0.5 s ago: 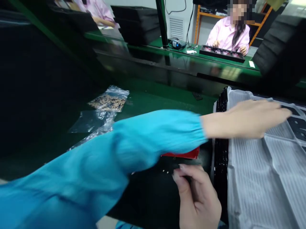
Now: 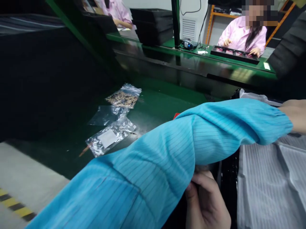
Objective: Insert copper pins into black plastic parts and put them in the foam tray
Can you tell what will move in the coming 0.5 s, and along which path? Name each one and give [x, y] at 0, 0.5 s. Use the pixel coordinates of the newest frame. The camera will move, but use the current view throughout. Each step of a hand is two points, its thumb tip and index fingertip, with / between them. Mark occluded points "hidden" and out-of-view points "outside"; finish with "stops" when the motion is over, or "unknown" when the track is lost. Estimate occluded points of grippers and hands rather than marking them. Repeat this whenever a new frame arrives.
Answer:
black plastic part: [224, 127] [190, 133]
left hand: outside [190, 134]/[204, 133]

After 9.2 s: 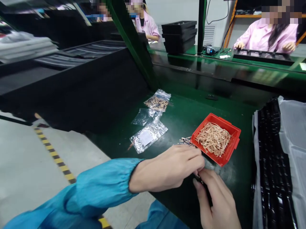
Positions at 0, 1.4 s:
copper pin: [198, 177] [181, 148]
left hand: [191, 163]/[195, 176] [172, 142]/[182, 135]
right hand: [202, 181]/[194, 174] [216, 178]/[224, 165]

